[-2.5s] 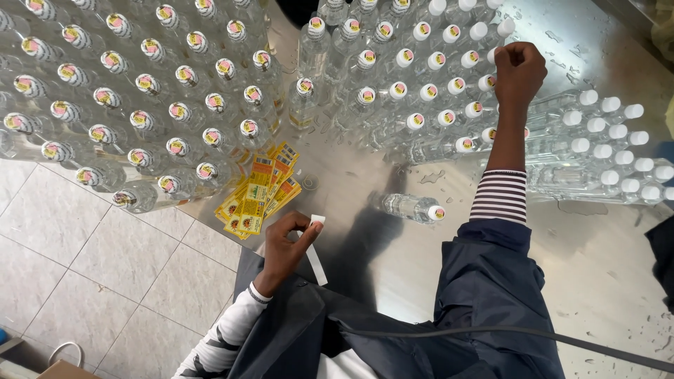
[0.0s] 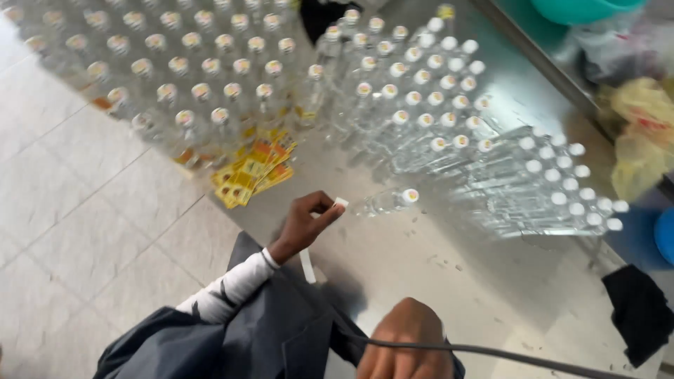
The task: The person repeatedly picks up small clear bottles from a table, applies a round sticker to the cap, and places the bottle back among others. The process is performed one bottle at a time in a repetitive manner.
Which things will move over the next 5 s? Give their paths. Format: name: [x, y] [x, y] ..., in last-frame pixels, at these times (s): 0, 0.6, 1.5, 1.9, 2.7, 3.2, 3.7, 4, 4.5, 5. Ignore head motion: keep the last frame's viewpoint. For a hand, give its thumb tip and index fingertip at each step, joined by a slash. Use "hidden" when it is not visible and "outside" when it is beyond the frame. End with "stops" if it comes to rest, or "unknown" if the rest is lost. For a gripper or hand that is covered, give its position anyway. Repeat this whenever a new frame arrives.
white sticker backing strip: [306, 260] [297, 219] [238, 257] [346, 280] [321, 267] [314, 250] [308, 209] [304, 201] [296, 203] [296, 204]
round yellow and pink sticker: hidden hidden hidden hidden [376, 226] [427, 137] [465, 69] stops
left hand: [342, 206]/[331, 215] [297, 221]/[290, 226] [205, 226]/[203, 224] [402, 250]/[409, 252] [371, 225]/[376, 220] [361, 206]/[359, 207] [320, 179]/[318, 186] [317, 170]/[314, 177] stops
right hand: outside [296, 234]/[303, 213] [249, 371]/[245, 370] [300, 356]/[287, 352] [378, 230]/[384, 219] [381, 200]/[384, 198] [484, 57]/[467, 69] [481, 61]/[466, 70] stops

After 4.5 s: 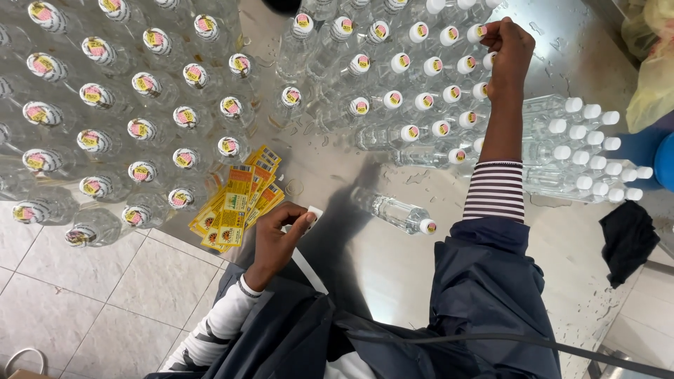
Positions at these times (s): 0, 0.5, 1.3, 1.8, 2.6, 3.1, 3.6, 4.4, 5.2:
white sticker backing strip: [302, 263] [302, 263] [300, 264] [298, 266] [302, 263] [302, 277] [295, 270] [306, 247] [303, 246]
round yellow and pink sticker: hidden hidden hidden hidden hidden [392, 247] [441, 152] [508, 24] [505, 26]
left hand: [313, 215]/[311, 220] [312, 215]/[311, 219] [312, 215]/[310, 220] [307, 215]/[306, 219] [380, 256]/[379, 233] [385, 254]/[389, 245] [372, 240]/[366, 237] [321, 210]/[318, 213] [314, 211]/[312, 215]
right hand: [504, 24]/[485, 34] [503, 25]/[483, 34] [482, 31]/[481, 30] [494, 29]/[486, 26] [384, 244]/[392, 227] [392, 247]/[397, 241] [476, 172]/[463, 175] [535, 10]/[511, 26] [508, 31]/[507, 29]

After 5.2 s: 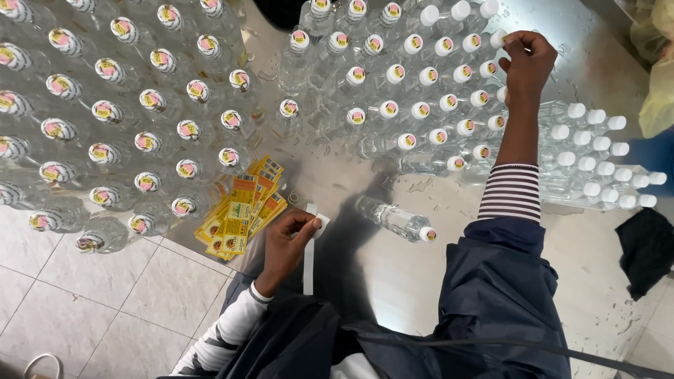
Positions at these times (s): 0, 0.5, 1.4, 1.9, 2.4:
white sticker backing strip: [309, 256] [308, 255] [311, 256] [304, 307] [373, 266]
round yellow and pink sticker: [505, 39] [508, 36] [506, 40] [502, 53] [502, 53]
left hand: [319, 222]/[318, 225] [320, 221]/[318, 223] [318, 220]/[316, 223] [369, 234]/[363, 233] [370, 275]/[376, 260]
right hand: [510, 43]/[508, 41] [514, 41]/[509, 38] [514, 53]/[510, 37] [399, 236]/[418, 210] [386, 259]/[394, 246]

